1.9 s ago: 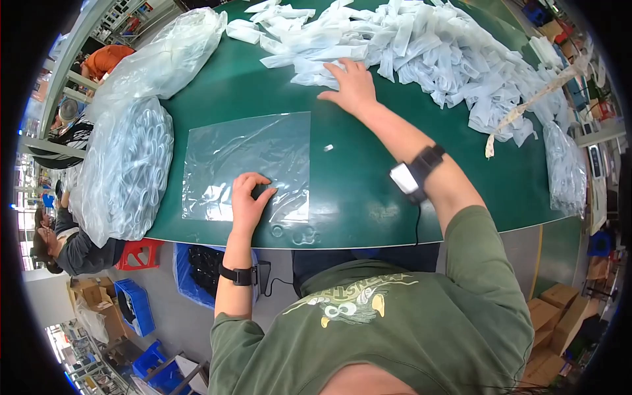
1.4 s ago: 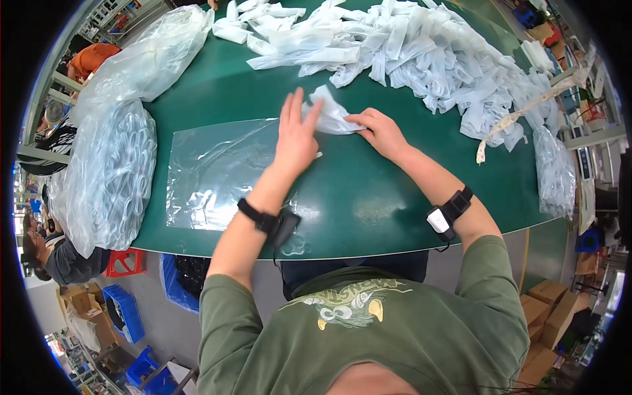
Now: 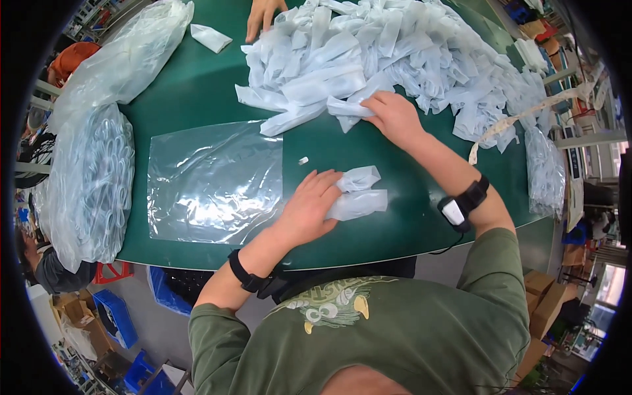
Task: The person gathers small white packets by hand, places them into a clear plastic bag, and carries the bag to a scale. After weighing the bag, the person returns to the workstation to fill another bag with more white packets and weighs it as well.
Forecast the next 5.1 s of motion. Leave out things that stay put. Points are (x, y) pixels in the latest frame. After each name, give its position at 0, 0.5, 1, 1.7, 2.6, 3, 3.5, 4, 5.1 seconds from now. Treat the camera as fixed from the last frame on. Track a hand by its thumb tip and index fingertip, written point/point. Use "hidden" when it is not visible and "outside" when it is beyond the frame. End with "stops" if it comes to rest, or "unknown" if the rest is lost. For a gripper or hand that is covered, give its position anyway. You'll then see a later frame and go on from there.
clear plastic bag: (215, 183) (215, 183) (215, 183) (215, 183) (208, 193) (208, 200) (207, 205) (217, 194) (230, 204)
bunch of white packets: (354, 194) (357, 201) (354, 188) (348, 161) (332, 180) (318, 191) (294, 183) (338, 190) (350, 204)
left hand: (334, 217)/(343, 190) (338, 228)/(349, 199) (342, 216)/(344, 165) (340, 226)/(339, 197) (267, 193)/(258, 194) (266, 219)/(262, 216) (272, 222)/(264, 220) (262, 215)/(263, 217) (285, 246)/(278, 242)
right hand: (369, 120)/(366, 106) (376, 109)/(367, 90) (384, 181)/(381, 158) (365, 189)/(360, 139) (346, 213)/(326, 167) (336, 230)/(311, 181) (306, 210)/(280, 177) (346, 223)/(322, 182) (360, 236)/(344, 194)

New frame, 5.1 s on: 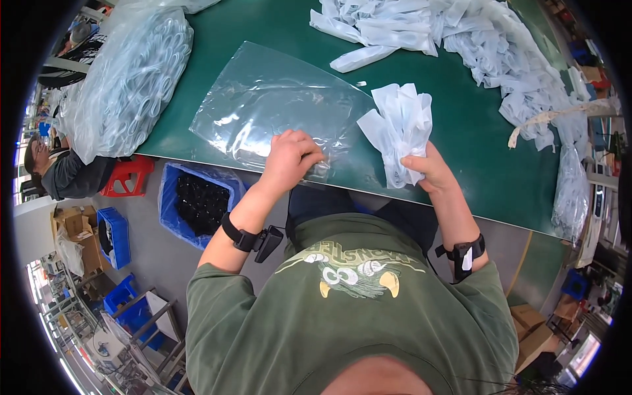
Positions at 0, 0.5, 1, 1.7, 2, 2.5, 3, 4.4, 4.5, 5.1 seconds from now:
clear plastic bag: (278, 107) (280, 105) (270, 107) (263, 101) (283, 111) (293, 102) (268, 115) (253, 120) (255, 118) (239, 117)
bunch of white packets: (398, 131) (401, 136) (399, 140) (343, 125) (393, 116) (335, 137) (281, 122) (240, 96) (241, 96) (213, 94)
left hand: (320, 163)/(315, 155) (316, 157)/(307, 154) (317, 152)/(310, 156) (318, 141)/(311, 137) (267, 120)/(263, 117) (315, 99)/(313, 98) (343, 127)/(351, 112) (259, 140)/(245, 123) (258, 140)/(245, 123) (239, 139)/(240, 132)
right hand: (403, 160)/(392, 127) (407, 165)/(396, 130) (406, 171)/(392, 134) (357, 148)/(335, 124) (402, 139)/(387, 113) (362, 155)/(351, 106) (310, 137)/(293, 93) (285, 124)/(268, 89) (289, 125)/(273, 91) (261, 125)/(252, 109)

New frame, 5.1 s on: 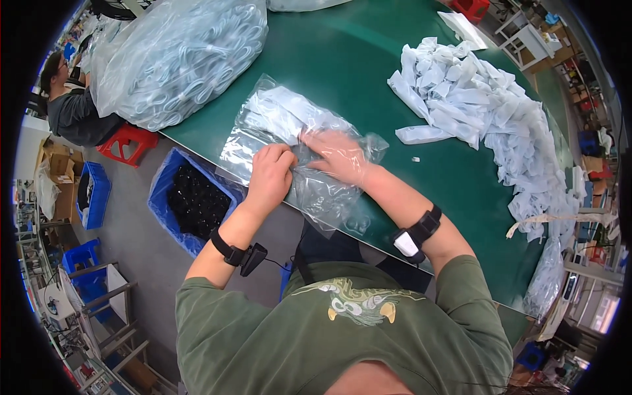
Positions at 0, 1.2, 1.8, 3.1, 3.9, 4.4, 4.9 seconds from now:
clear plastic bag: (299, 150) (313, 148) stops
bunch of white packets: hidden (412, 138) (418, 205) (411, 205) (417, 203) (416, 207) (415, 197)
left hand: (287, 169)/(292, 163) (338, 182)/(348, 173) (397, 198)/(418, 188) (402, 220)/(423, 196) (403, 215)/(419, 174) (402, 217)/(413, 172) (390, 217)/(402, 174)
right hand: (312, 164)/(309, 144) (427, 150)/(422, 138) (424, 132)/(418, 118) (451, 137)/(456, 119) (449, 189)/(442, 178) (456, 195)/(455, 182) (441, 179)/(440, 173)

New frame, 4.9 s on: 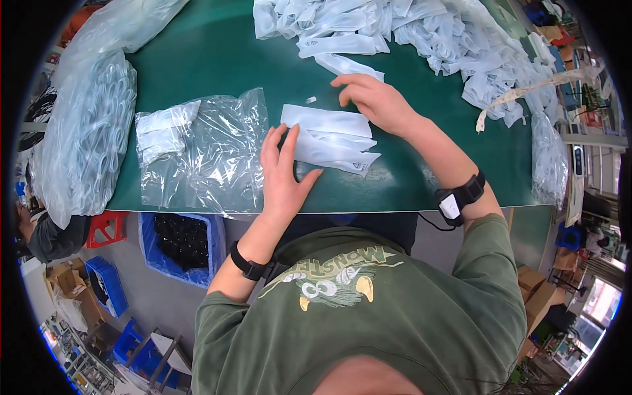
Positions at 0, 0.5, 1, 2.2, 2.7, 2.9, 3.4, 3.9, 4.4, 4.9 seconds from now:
clear plastic bag: (203, 155) (203, 155) (203, 155) (203, 155) (203, 155) (203, 155) (199, 155) (173, 171) (170, 170) (171, 162)
bunch of white packets: (329, 139) (337, 145) (335, 146) (341, 156) (336, 147) (331, 144) (336, 136) (199, 173) (159, 193) (145, 173)
left hand: (316, 172)/(295, 125) (336, 168)/(329, 112) (340, 179)/(335, 128) (335, 192)/(343, 134) (339, 179)/(345, 118) (336, 170)/(339, 117) (251, 175)/(235, 162) (215, 193)/(212, 191) (218, 211)/(215, 208) (215, 196)/(204, 188)
right hand: (349, 105)/(344, 99) (357, 82)/(355, 63) (349, 134)/(341, 112) (341, 100)/(339, 90) (349, 166)/(336, 127) (345, 171)/(329, 127) (364, 163)/(332, 127) (226, 193)/(206, 160) (189, 208)/(158, 181) (239, 189)/(220, 179)

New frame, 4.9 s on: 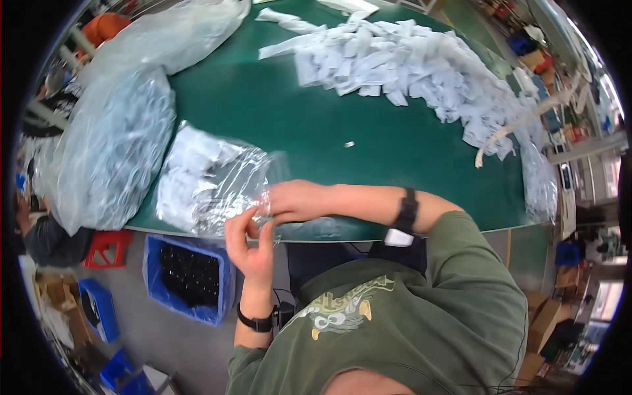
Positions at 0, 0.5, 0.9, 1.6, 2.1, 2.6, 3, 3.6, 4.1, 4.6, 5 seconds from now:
bunch of white packets: hidden (350, 98) (397, 161) (381, 188) (379, 193) (383, 189) (387, 186) (387, 195) (376, 185) (368, 177) (285, 227)
small white packet: hidden hidden hidden (368, 86) (368, 86) (359, 98) (349, 132) stops
left hand: (271, 219)/(263, 209) (351, 180)/(352, 170) (360, 151)/(373, 141) (366, 200)/(376, 179) (364, 203)/(378, 175) (370, 206)/(382, 172) (372, 208)/(387, 178) (374, 219)/(387, 187) (372, 210)/(382, 165) (352, 221)/(357, 176) (238, 230)/(231, 224)
right hand: (282, 218)/(265, 207) (365, 99)/(355, 86) (411, 166)/(405, 149) (381, 129)/(385, 121) (386, 173)/(382, 162) (393, 139)/(392, 129) (400, 108)/(410, 109) (389, 155)/(387, 142) (382, 207)/(374, 171) (391, 205)/(373, 171) (326, 236)/(282, 215)

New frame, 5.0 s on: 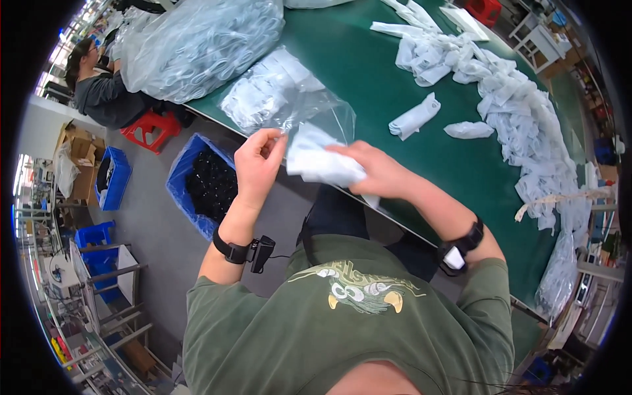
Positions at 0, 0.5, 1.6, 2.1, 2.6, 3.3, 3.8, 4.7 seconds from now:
bunch of white packets: (326, 161) (263, 97) (248, 106) (251, 92) (264, 90) stops
small white packet: (415, 117) (415, 117) (415, 117) (415, 117) (415, 117) (418, 122) (408, 160) (407, 171)
small white packet: (469, 130) (469, 130) (469, 130) (469, 130) (469, 130) (469, 130) (469, 130) (417, 159)
left hand: (284, 143)/(282, 136) (293, 151)/(292, 140) (231, 92)/(233, 85) (242, 91)/(236, 82) (243, 75)/(230, 66) (396, 139)/(392, 107) (403, 132)/(404, 129) (395, 141)/(396, 129)
right hand: (357, 190)/(328, 151) (265, 122)/(264, 86) (249, 141)/(256, 116) (254, 130)/(246, 112) (414, 138)/(419, 127) (428, 120)/(433, 119) (473, 124)/(476, 119) (442, 94)/(443, 76)

